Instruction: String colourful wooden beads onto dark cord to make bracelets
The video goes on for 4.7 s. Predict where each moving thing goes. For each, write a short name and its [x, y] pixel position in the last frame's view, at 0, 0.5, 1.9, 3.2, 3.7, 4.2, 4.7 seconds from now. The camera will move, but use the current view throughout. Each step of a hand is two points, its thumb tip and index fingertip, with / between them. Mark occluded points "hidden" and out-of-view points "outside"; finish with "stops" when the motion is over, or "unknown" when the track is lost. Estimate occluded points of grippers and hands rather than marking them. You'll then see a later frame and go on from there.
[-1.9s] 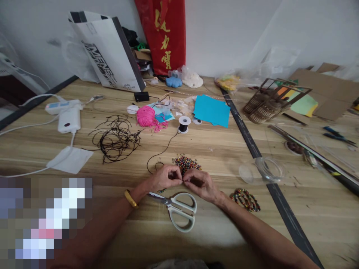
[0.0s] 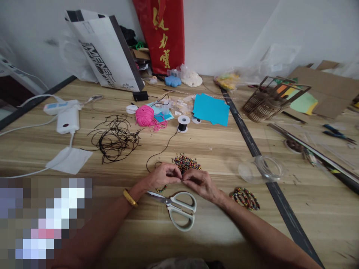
left hand: [181, 183]/[180, 180] [180, 171]/[181, 173] [182, 180]/[181, 178] stops
right hand: [184, 182]/[184, 184] [188, 180]/[186, 181] [193, 176]/[192, 179] [186, 179]/[184, 179] stops

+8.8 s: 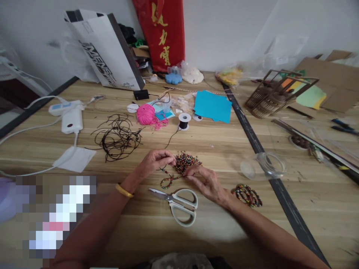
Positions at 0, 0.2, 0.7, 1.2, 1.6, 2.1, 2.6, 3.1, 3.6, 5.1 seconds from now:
left hand: [174, 160]/[174, 163] [179, 173]/[180, 171] [180, 177]/[179, 177] [174, 169]/[170, 170] [166, 166]/[162, 169] [164, 168]/[162, 171] [170, 170]/[168, 172] [173, 168]/[170, 170] [172, 169]/[169, 169] [179, 170]/[179, 171]
right hand: [189, 178]/[187, 179] [190, 177]/[188, 178] [191, 175]/[189, 177] [189, 171]/[188, 171] [189, 173]/[186, 175] [190, 172]/[188, 174] [190, 172]/[187, 174] [192, 169]/[191, 170] [194, 167]/[193, 168] [192, 174]/[191, 176]

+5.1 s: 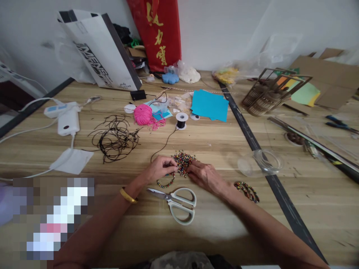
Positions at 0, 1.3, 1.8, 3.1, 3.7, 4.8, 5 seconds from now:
left hand: [177, 169]/[177, 170] [181, 171]/[180, 174] [181, 172]/[181, 174] [181, 173]/[181, 175] [179, 174]/[182, 176] [183, 179]/[180, 176] [182, 177]/[179, 175]

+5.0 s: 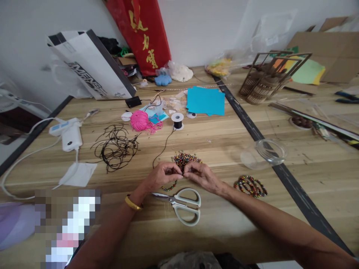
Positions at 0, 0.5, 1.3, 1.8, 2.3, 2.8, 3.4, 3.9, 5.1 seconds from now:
left hand: [182, 178]/[180, 176] [180, 174]/[181, 174] [181, 173]/[180, 176] [179, 169]/[178, 172] [180, 170]/[180, 170] [181, 172]/[182, 173] stops
right hand: [185, 174]/[186, 176] [186, 170]/[188, 173] [186, 169]/[188, 172] [192, 168]/[190, 170] [192, 171]/[191, 174] [188, 171]/[187, 173] [186, 172]/[186, 172] stops

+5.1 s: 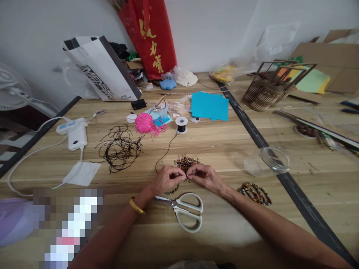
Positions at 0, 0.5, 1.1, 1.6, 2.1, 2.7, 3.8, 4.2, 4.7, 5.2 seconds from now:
dark cord strung with colourful beads: [172, 191] [172, 191] [172, 192] [172, 192] [172, 192] [172, 192] [173, 191] [172, 188] [169, 187] [165, 185]
left hand: [185, 179]/[186, 181] [185, 178]/[186, 181] [185, 179]/[185, 180] [185, 179]/[185, 180] [182, 179]/[186, 179] [186, 181]/[184, 179] [186, 179]/[185, 180] [174, 168]/[172, 171] [166, 165]/[164, 169] [160, 166]/[159, 170]
right hand: [188, 177]/[188, 177] [188, 177]/[188, 177] [189, 177]/[189, 177] [187, 179]/[188, 178] [188, 178]/[188, 178] [187, 180]/[187, 179] [189, 177]/[187, 178] [189, 177]/[187, 179] [173, 178]/[174, 177] [172, 173]/[171, 175]

